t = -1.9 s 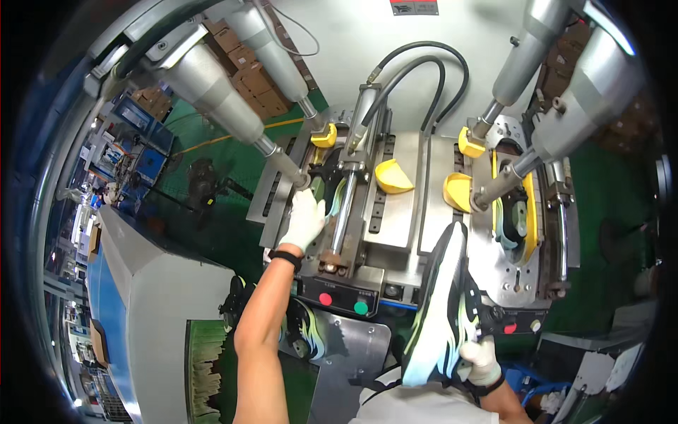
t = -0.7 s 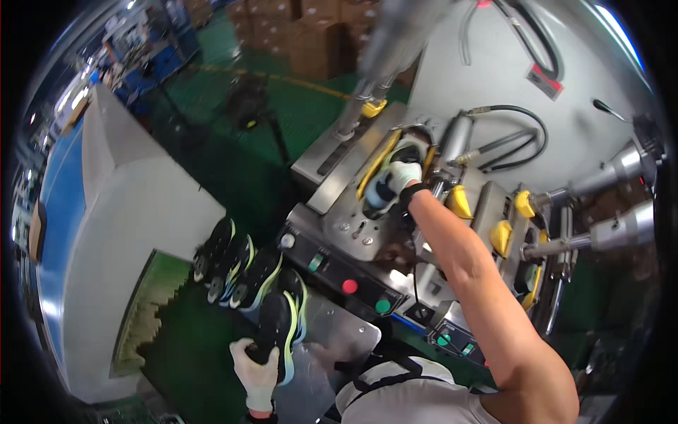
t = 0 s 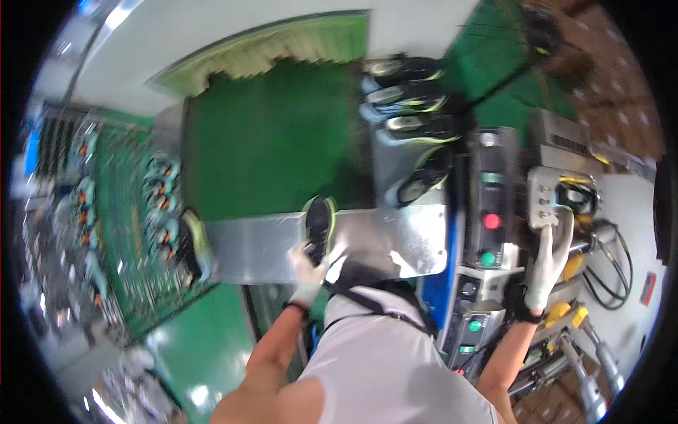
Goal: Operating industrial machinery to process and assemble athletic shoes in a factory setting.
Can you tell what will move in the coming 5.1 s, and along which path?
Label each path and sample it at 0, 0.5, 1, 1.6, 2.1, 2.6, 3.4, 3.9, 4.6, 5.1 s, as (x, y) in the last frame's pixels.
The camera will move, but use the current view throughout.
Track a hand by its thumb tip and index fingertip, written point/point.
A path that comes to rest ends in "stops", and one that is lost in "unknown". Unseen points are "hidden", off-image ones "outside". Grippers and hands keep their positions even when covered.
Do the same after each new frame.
black running shoe with green-blue sole: (319, 229) (323, 223) (212, 232) (210, 251) stops
black running shoe with green-blue sole: hidden hidden hidden hidden hidden (253, 119) (350, 289) (350, 282) (347, 274) (345, 275)
left hand: (328, 257)/(306, 243) (322, 248)/(309, 235) (211, 246)/(198, 239) (244, 89)/(240, 75) (227, 69)/(227, 63) (252, 98)/(254, 105) (315, 293)/(345, 271) (324, 268)/(342, 271) (323, 271)/(346, 270) (326, 272)/(352, 270)
right hand: (545, 223)/(566, 212) (475, 251)/(505, 237) (411, 316)/(432, 306) (321, 167)/(337, 144) (312, 142)/(327, 118) (310, 154)/(331, 135) (326, 299)/(357, 279) (326, 300)/(350, 273) (335, 288)/(361, 279) (335, 288)/(355, 263)

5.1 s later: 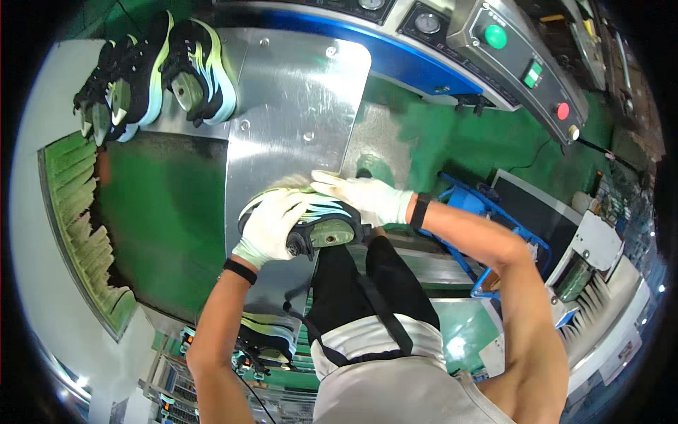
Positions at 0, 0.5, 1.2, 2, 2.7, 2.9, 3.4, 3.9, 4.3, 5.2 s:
black running shoe with green-blue sole: hidden hidden hidden hidden outside hidden (407, 101) (286, 94) (282, 105) (201, 46)
black running shoe with green-blue sole: (304, 220) (303, 209) (300, 218) (610, 90) (613, 171) (632, 149) outside hidden hidden hidden
black running shoe with green-blue sole: (199, 72) (199, 72) (199, 72) (199, 72) (199, 72) (199, 72) (199, 72) (199, 72) (199, 72) (172, 73)
left hand: (301, 237)/(306, 203) (296, 238)/(290, 197) (293, 240)/(297, 201) (611, 145)/(617, 106) outside unknown
right hand: (342, 221)/(307, 186) (314, 178)/(304, 167) (336, 237)/(299, 189) (587, 156)/(589, 98) (617, 212)/(601, 182) (637, 181)/(630, 157) outside/(556, 0) unknown

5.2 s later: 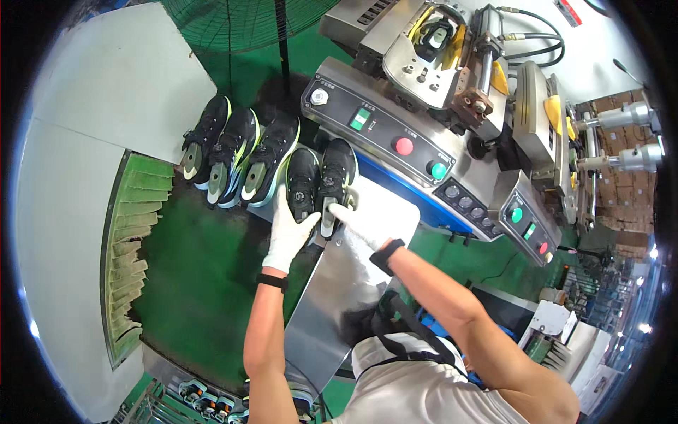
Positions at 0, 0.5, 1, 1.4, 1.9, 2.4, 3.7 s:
black running shoe with green-blue sole: (434, 38) (434, 38) (434, 38) (425, 48) (516, 93) (532, 334) (556, 363)
black running shoe with green-blue sole: (337, 182) (345, 195) stops
black running shoe with green-blue sole: (302, 185) (301, 201) stops
black running shoe with green-blue sole: hidden hidden hidden hidden outside outside (513, 397)
left hand: (315, 215)/(286, 185) (296, 194)/(296, 184) (429, 50)/(418, 29) (429, 46)/(417, 25) (505, 83)/(496, 43) (529, 328)/(540, 311) (543, 365)/(554, 360)
right hand: (333, 211)/(348, 189) (438, 275)/(444, 262) (451, 282)/(452, 282) (449, 289)/(447, 289) (450, 292)/(449, 292) (515, 344)/(518, 338) (508, 387)/(506, 393)

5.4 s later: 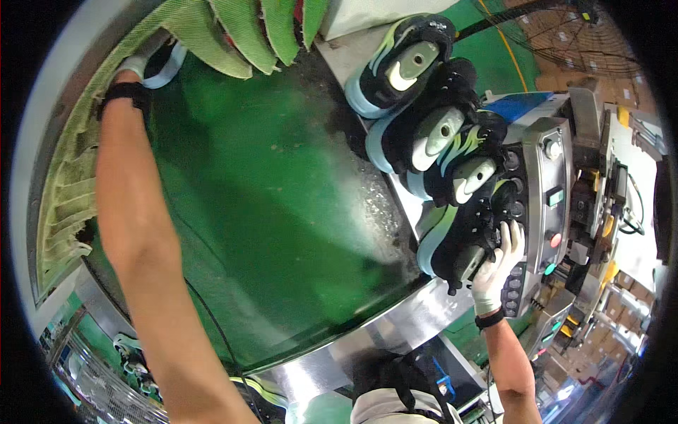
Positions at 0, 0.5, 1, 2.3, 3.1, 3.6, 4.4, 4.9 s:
black running shoe with green-blue sole: (502, 217) (502, 217) (502, 217) (502, 217) (502, 217) (502, 217) (502, 217) (511, 253)
black running shoe with green-blue sole: hidden (268, 231) (419, 352) (413, 344) (418, 345) (421, 340) (548, 353) (625, 267)
right hand: (493, 250)/(505, 223) (479, 245)/(494, 223) (428, 364)/(444, 339) (409, 356)/(428, 330) (424, 357)/(426, 333) (422, 351)/(432, 327) (526, 363)/(522, 342) (616, 270)/(616, 256)

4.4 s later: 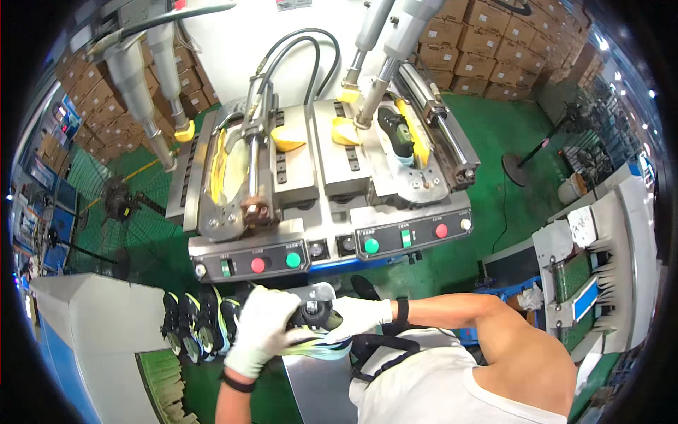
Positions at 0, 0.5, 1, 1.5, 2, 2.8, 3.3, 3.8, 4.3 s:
black running shoe with green-blue sole: (231, 321) (251, 308) (255, 318) stops
black running shoe with green-blue sole: (309, 326) (239, 184) (248, 157) (198, 197) (198, 197) hidden hidden hidden hidden
black running shoe with green-blue sole: hidden hidden hidden hidden hidden hidden (240, 420) (338, 386) (347, 386)
left hand: (304, 331)/(290, 306) (258, 301)/(243, 291) (297, 359)/(288, 360) (318, 374)/(310, 374) (307, 410)/(297, 412) outside (249, 421)/(235, 422) (346, 397)/(332, 386) (345, 393)/(340, 383)
right hand: (326, 342)/(323, 326) (255, 190)/(249, 184) (239, 167)/(243, 162) (232, 252)/(217, 216) (297, 309)/(271, 286) (270, 316)/(260, 302) (261, 331)/(250, 314) (376, 372)/(354, 348) (375, 381)/(345, 363)

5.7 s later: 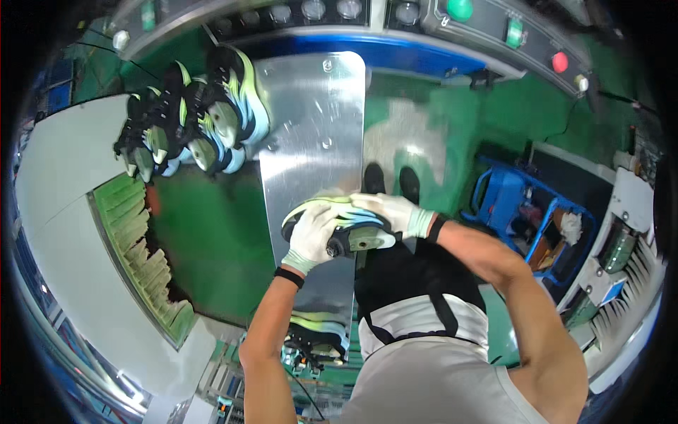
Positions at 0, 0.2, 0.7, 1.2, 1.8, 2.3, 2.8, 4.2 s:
black running shoe with green-blue sole: hidden hidden hidden hidden outside outside (306, 167) (298, 214)
black running shoe with green-blue sole: (339, 226) (330, 230) (334, 226) (362, 201) (627, 131) hidden hidden hidden
left hand: (339, 240)/(338, 220) (345, 249)/(345, 217) (364, 241)/(350, 223) (426, 179)/(434, 155) outside outside (330, 194)/(300, 190) (319, 193)/(305, 171)
right hand: (377, 229)/(354, 200) (374, 244)/(356, 202) (362, 242)/(342, 214) (388, 231)/(386, 168) (635, 175)/(625, 142) unknown

